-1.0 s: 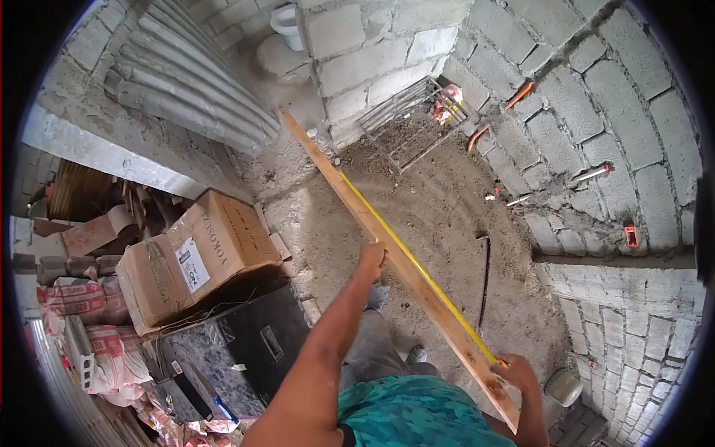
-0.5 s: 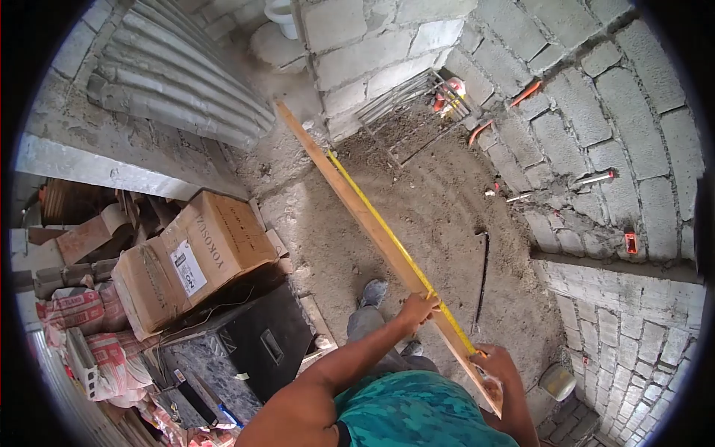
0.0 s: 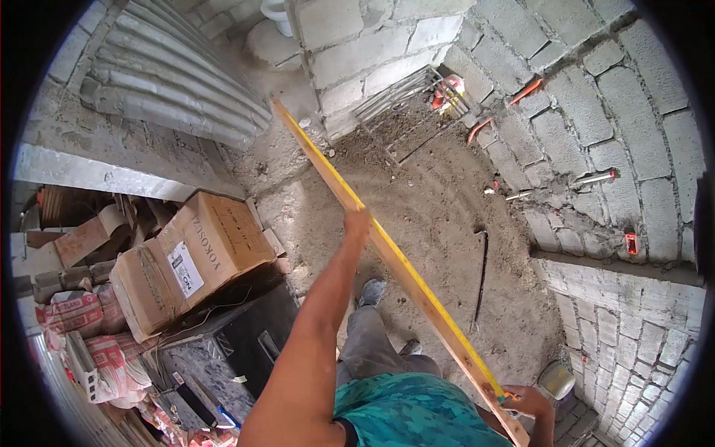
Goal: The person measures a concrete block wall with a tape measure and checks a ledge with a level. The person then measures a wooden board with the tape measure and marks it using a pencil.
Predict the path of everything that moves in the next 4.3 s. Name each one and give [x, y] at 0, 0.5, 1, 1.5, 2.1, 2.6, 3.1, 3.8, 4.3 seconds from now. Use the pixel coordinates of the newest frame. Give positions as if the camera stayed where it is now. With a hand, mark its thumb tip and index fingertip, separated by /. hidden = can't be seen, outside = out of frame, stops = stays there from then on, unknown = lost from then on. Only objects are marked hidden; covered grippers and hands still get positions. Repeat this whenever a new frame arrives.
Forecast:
tape measure with yellow blade: [508, 397] [437, 298] [413, 273] [414, 272] [499, 384] outside outside outside outside
orange pencil: hidden [331, 288] [295, 336] [296, 315] hidden hidden outside outside outside
left hand: [368, 209]/[370, 217] [339, 266]/[340, 272] [299, 319]/[301, 325] [305, 309]/[305, 314] [354, 329]/[351, 327] outside outside outside outside
right hand: [500, 403]/[503, 387] [430, 302]/[434, 290] [401, 266]/[406, 264] [401, 263]/[408, 263] [497, 387]/[499, 381] outside outside outside outside

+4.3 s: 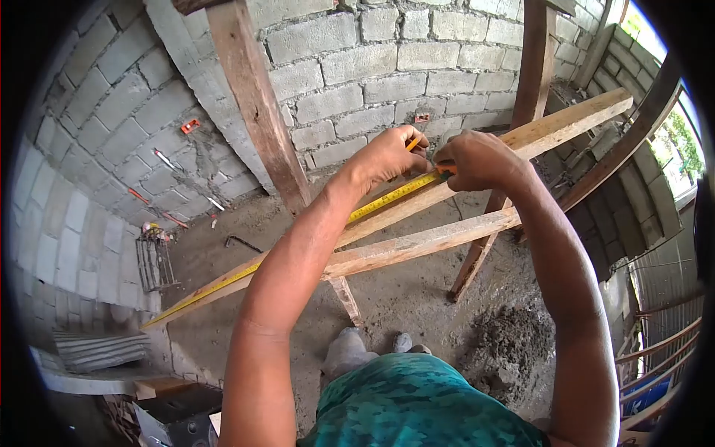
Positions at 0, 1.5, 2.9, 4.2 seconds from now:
tape measure with yellow blade: [446, 167] [556, 119] [558, 114] [543, 105]
orange pencil: [413, 143] [548, 102] [624, 122] [554, 110]
left hand: [431, 169]/[427, 152] [547, 127]/[545, 117] [545, 121]/[545, 116] [533, 114]/[531, 111]
right hand: [464, 178]/[446, 159] [562, 140]/[555, 108] [605, 128]/[605, 127] [541, 114]/[542, 121]

